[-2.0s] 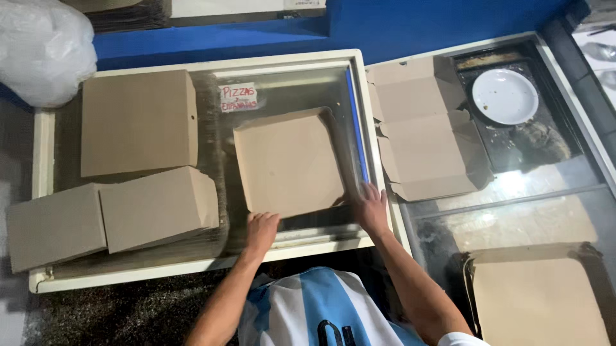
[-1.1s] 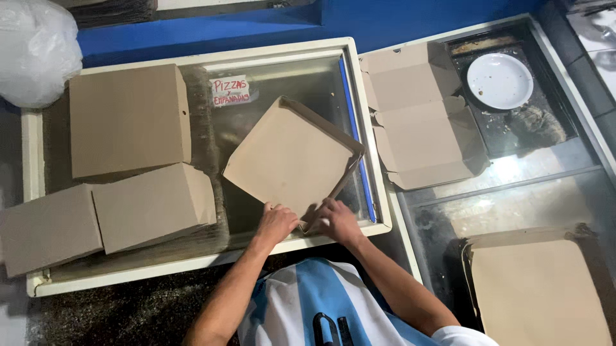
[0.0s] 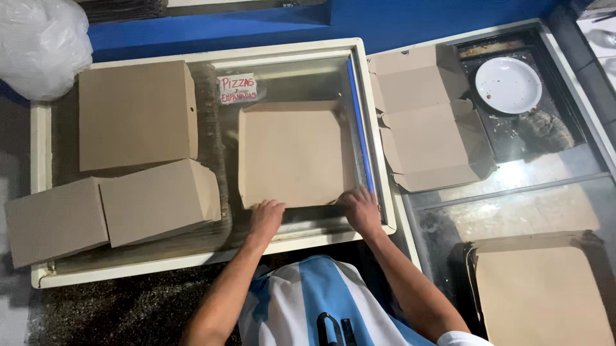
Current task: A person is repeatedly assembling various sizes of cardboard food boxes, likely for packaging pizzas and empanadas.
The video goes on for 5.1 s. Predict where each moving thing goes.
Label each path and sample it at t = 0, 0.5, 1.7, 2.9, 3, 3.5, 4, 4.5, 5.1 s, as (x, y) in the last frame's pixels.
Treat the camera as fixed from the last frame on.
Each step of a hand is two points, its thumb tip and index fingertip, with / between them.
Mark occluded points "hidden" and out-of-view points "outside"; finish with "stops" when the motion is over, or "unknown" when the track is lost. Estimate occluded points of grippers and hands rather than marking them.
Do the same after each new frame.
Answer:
large square cardboard pizza tray: (295, 156) (300, 158) (293, 155) (292, 159) (291, 156) (291, 157) (301, 168) (312, 174) (384, 213)
left hand: (285, 212)/(283, 211) (296, 222)/(297, 220) (294, 211)/(284, 209) (287, 218)/(284, 222) (289, 214)/(287, 217) (297, 214)/(291, 220) (261, 181)/(248, 167) (256, 176)/(246, 176) (304, 198)/(313, 186)
right hand: (347, 212)/(345, 201) (324, 205)/(322, 207) (308, 231)/(308, 227) (325, 206)/(324, 202) (308, 227)/(310, 218) (311, 239)/(311, 233) (337, 215)/(346, 209) (368, 212)/(364, 215) (416, 284)/(420, 267)

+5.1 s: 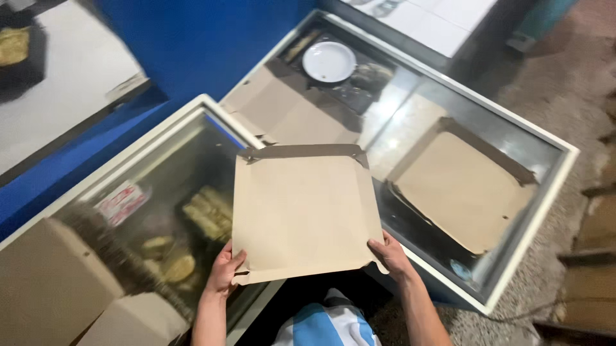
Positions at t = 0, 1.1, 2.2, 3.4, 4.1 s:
large square cardboard pizza tray: (306, 213) (435, 204) (423, 203) (445, 170) (445, 170)
left hand: (244, 250)/(246, 234) (426, 181)/(430, 162) (427, 180)/(414, 156) (311, 312)/(314, 321) outside
right hand: (371, 242)/(367, 228) (473, 237)/(487, 223) (467, 234)/(494, 215) (348, 274)/(360, 272) outside

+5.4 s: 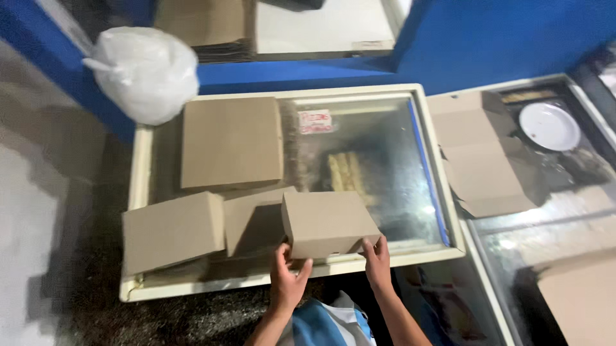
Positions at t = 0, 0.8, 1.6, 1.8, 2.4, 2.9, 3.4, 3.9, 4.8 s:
small cardboard clamshell box: (329, 223) (380, 212) (389, 216) (383, 214) (372, 223) (369, 201) stops
left hand: (309, 261)/(289, 246) (404, 220)/(352, 204) (389, 235)/(351, 210) (360, 244)/(334, 221) (342, 252)/(323, 238) (374, 247)/(348, 241) (416, 243)/(404, 245) (400, 241)/(397, 245) (402, 226)/(395, 224)
right hand: (367, 241)/(368, 231) (410, 223)/(420, 197) (416, 193)/(420, 191) (433, 177)/(430, 186) (426, 185)/(428, 180) (417, 219)/(421, 219) (401, 255)/(401, 253) (404, 253)/(401, 251) (412, 219)/(407, 214)

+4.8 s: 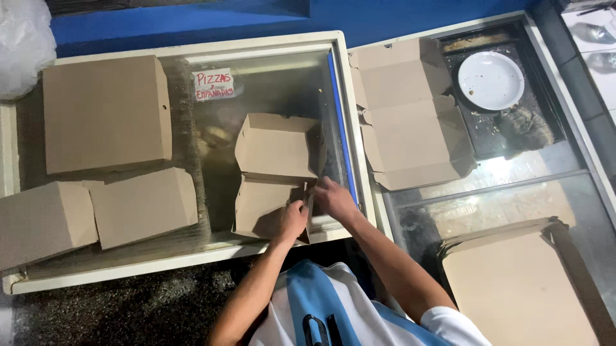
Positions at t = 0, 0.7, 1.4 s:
right hand: (317, 198)/(312, 192) (318, 209)/(316, 198) (323, 230)/(328, 225)

